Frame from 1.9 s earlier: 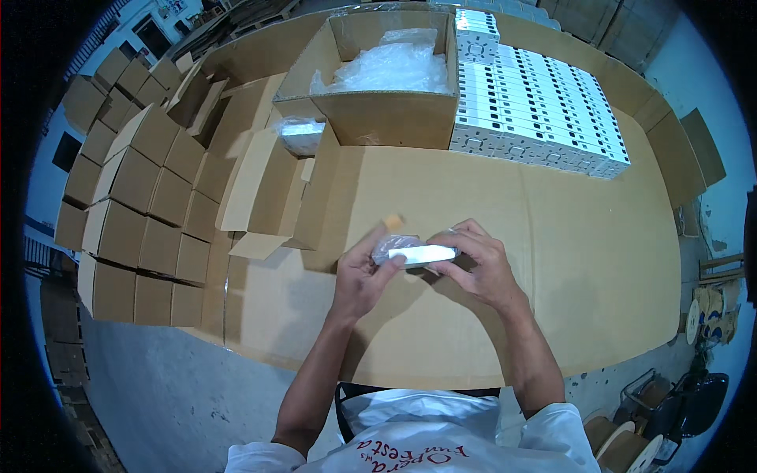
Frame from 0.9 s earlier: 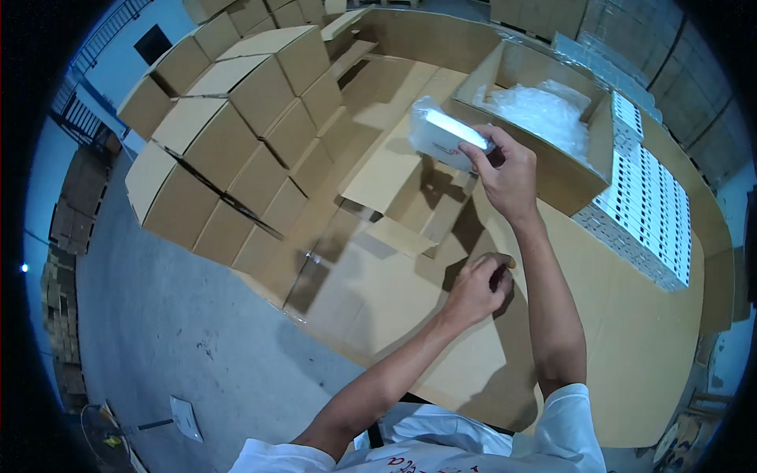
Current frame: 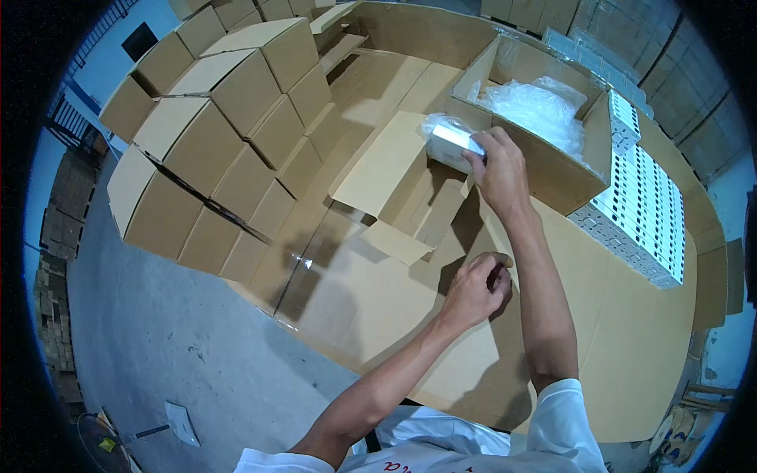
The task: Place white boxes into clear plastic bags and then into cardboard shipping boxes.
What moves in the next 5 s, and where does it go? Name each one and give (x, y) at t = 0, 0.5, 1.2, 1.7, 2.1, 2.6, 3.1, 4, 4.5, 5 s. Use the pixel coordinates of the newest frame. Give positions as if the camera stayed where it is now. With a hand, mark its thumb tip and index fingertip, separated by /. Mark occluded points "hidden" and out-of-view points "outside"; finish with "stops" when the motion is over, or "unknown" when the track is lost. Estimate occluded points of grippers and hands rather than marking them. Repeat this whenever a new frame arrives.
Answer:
small white box with logo: (623, 136) (623, 136) (628, 123) (631, 116) (628, 122) (642, 163) (565, 271) (552, 262) stops
left hand: (504, 275)/(503, 263) (500, 274)/(498, 262) (547, 257)/(548, 246) (557, 254)/(556, 247) (554, 257)/(554, 247) (552, 256)/(549, 247) (566, 253)/(563, 245) (557, 273)/(563, 232) (607, 206)/(607, 179) (597, 87)/(589, 72)
right hand: (468, 154)/(473, 141) (464, 155)/(467, 145) (640, 120)/(640, 106) (658, 134)/(660, 121) (656, 137)/(656, 123) (667, 183)/(672, 172) (599, 295)/(609, 280) (586, 288)/(602, 268) (591, 279)/(607, 259) (606, 274)/(618, 251)

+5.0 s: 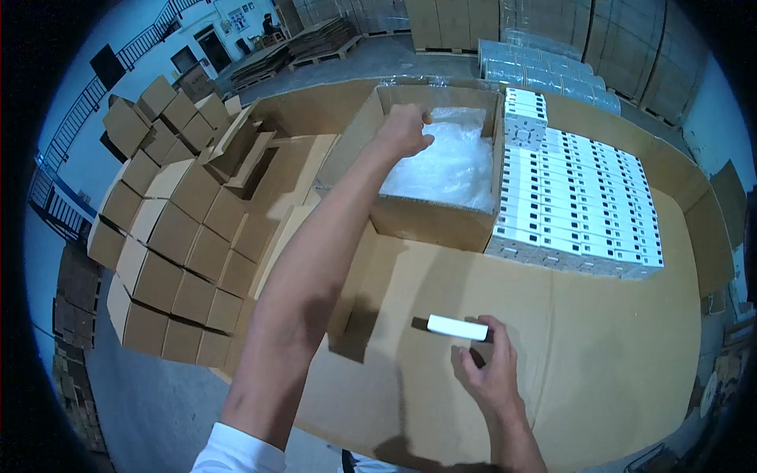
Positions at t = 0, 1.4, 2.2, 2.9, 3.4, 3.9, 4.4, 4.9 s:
clear plastic bag: hidden (416, 265) (420, 412) (414, 409) (415, 423) (406, 429) (412, 417) (411, 400)
left hand: (431, 135)/(422, 121) (392, 275)/(389, 230) (405, 390)/(411, 361) (393, 396)/(396, 374) (399, 405)/(405, 386) (395, 400)/(400, 386) (398, 419)/(392, 371) (407, 412)/(407, 382)
right hand: (462, 351)/(480, 322) (459, 399)/(498, 382) (441, 403)/(444, 384) (462, 391)/(468, 376) (440, 405)/(439, 396) (438, 415)/(437, 410) (436, 417)/(446, 417) (437, 420)/(435, 412)

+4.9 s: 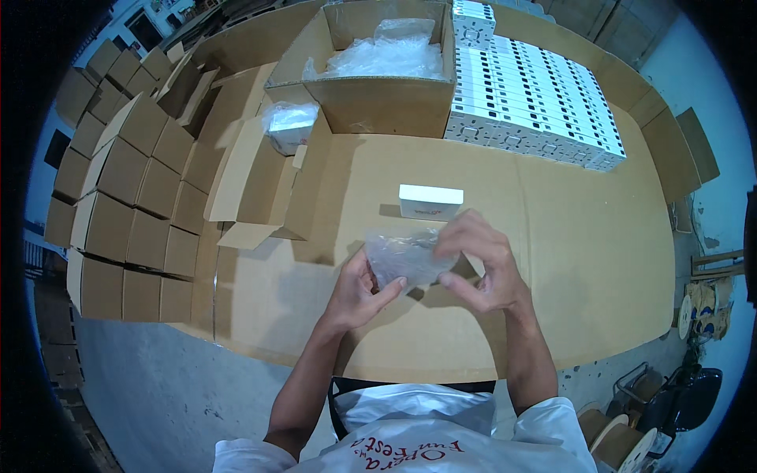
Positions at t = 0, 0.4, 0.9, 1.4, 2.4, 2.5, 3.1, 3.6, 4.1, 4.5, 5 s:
small white box with logo: (431, 201) (428, 201) (450, 178) (444, 191) (429, 225) (428, 226) (414, 218) (423, 217) (421, 238) (423, 221) (424, 224)
clear plastic bag: (408, 258) (407, 252) (408, 249) (407, 252) (401, 256) (401, 259) (415, 246) (423, 238) (428, 233) (430, 219) (426, 222)
left hand: (404, 283)/(396, 245) (398, 276)/(391, 242) (396, 272)/(390, 245) (394, 273)/(390, 243) (394, 267)/(390, 239) (394, 266)/(390, 239) (397, 236)/(401, 223) (402, 220)/(408, 211) (386, 208)/(405, 203) (386, 194)/(408, 185) (409, 226)/(406, 200)
right hand: (449, 269)/(445, 256) (455, 217)/(455, 191) (478, 202)/(489, 194) (475, 209)/(487, 202) (463, 225)/(474, 214) (463, 225)/(473, 214) (458, 236)/(470, 211) (452, 229)/(462, 218) (463, 218)/(466, 215) (470, 212)/(472, 206) (445, 235)/(443, 210)

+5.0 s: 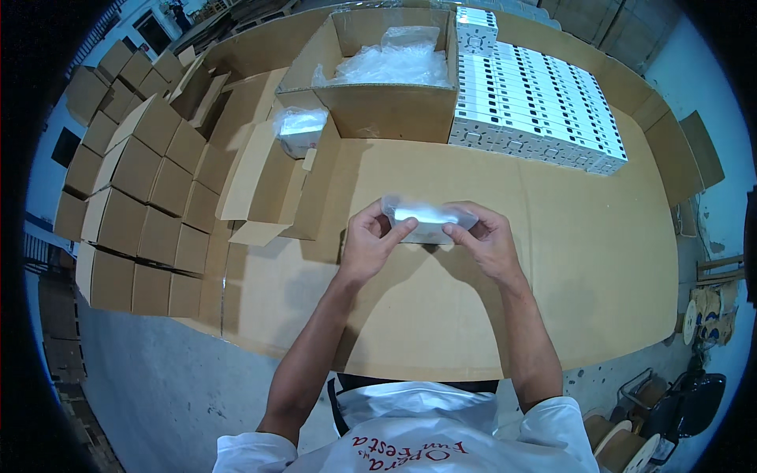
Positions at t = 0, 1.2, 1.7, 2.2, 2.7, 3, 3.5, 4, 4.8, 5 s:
small white box with logo: (427, 225) (427, 222) (433, 224) (428, 227) (404, 172) (319, 131) (290, 147) (293, 156) (299, 138) (299, 138)
clear plastic bag: (427, 220) (426, 217) (430, 220) (424, 226) (400, 170) (316, 130) (286, 147) (290, 153) (298, 133) (298, 133)
left hand: (411, 224)/(409, 200) (396, 202)/(411, 208) (401, 208)/(407, 191) (399, 237)/(402, 214) (379, 242)/(374, 208) (371, 249)/(371, 227) (369, 250)/(368, 228) (377, 248)/(372, 225) (402, 222)/(403, 203) (418, 200)/(419, 186)
right hand: (444, 232)/(442, 209) (457, 219)/(448, 205) (444, 232)/(444, 212) (426, 238)/(425, 221) (382, 185)/(383, 168) (289, 149)/(293, 136) (262, 153)/(265, 142) (268, 163)/(268, 151) (337, 91)/(330, 73) (445, 22)/(444, 7)

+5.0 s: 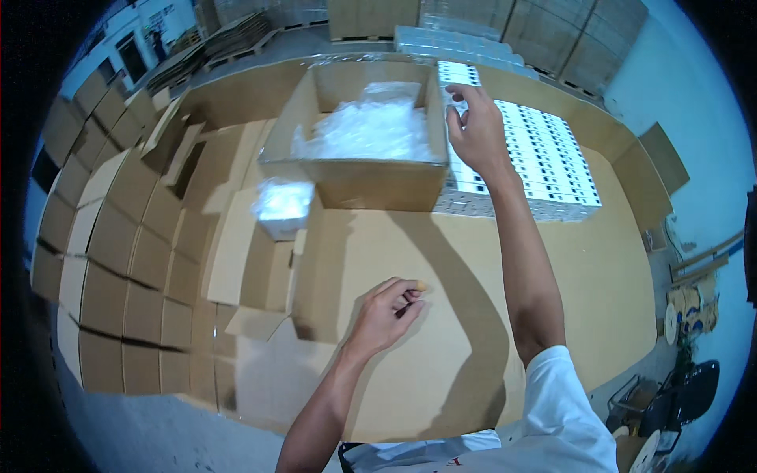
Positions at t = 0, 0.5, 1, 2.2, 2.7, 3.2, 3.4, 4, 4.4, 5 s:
small white box with logo: (456, 102) (456, 92) (458, 105) (429, 275) (431, 286) (431, 290) (430, 284) (440, 283) stops
left hand: (422, 304)/(422, 289) (433, 287)/(434, 272) (431, 291)/(430, 279) (415, 299)/(408, 271) (416, 307)/(403, 265) (420, 307)/(403, 271) (406, 283)/(388, 252) (361, 103)/(353, 96) (393, 126)/(395, 109) (399, 92)/(396, 92)
right hand: (450, 112)/(450, 92) (482, 96)/(482, 74) (477, 110)/(475, 93) (459, 309)/(463, 296) (458, 305)/(467, 292) (455, 311)/(462, 296) (450, 303)/(458, 282) (460, 293)/(466, 265) (461, 282)/(467, 252) (460, 279)/(465, 250)

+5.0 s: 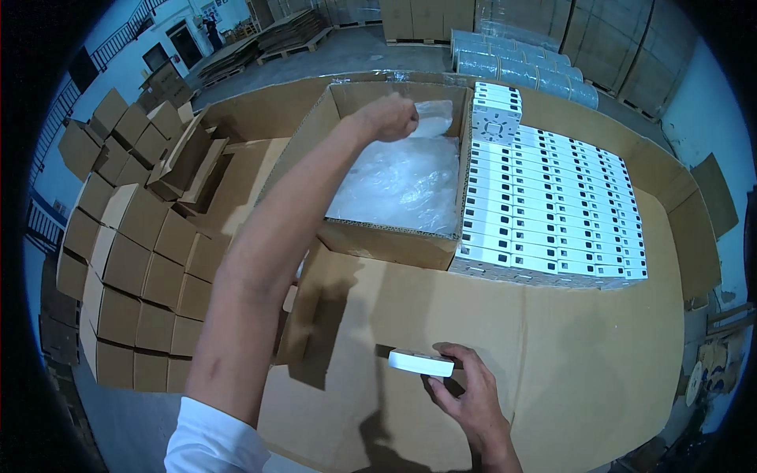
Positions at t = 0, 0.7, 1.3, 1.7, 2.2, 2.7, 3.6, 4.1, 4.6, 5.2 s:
clear plastic bag: (428, 119) (374, 145) (383, 457) (393, 445) (382, 439) (380, 455) (370, 466) (363, 465) (361, 442) (380, 423)
left hand: (412, 127)/(411, 126) (327, 144)/(345, 140) (337, 445)/(345, 439) (358, 440)/(367, 435) (353, 433)/(356, 417) (349, 464)/(356, 469) (359, 457)/(365, 431) (347, 441)/(354, 426) (348, 463)/(351, 411) (361, 447)/(367, 416)
right hand: (432, 381)/(447, 350) (441, 421)/(469, 383) outside (420, 463)/(425, 454) (409, 453)/(409, 452) (401, 457)/(398, 454) (399, 456)/(396, 451) (391, 455)/(391, 452) (390, 461)/(387, 459) (422, 420)/(417, 414)

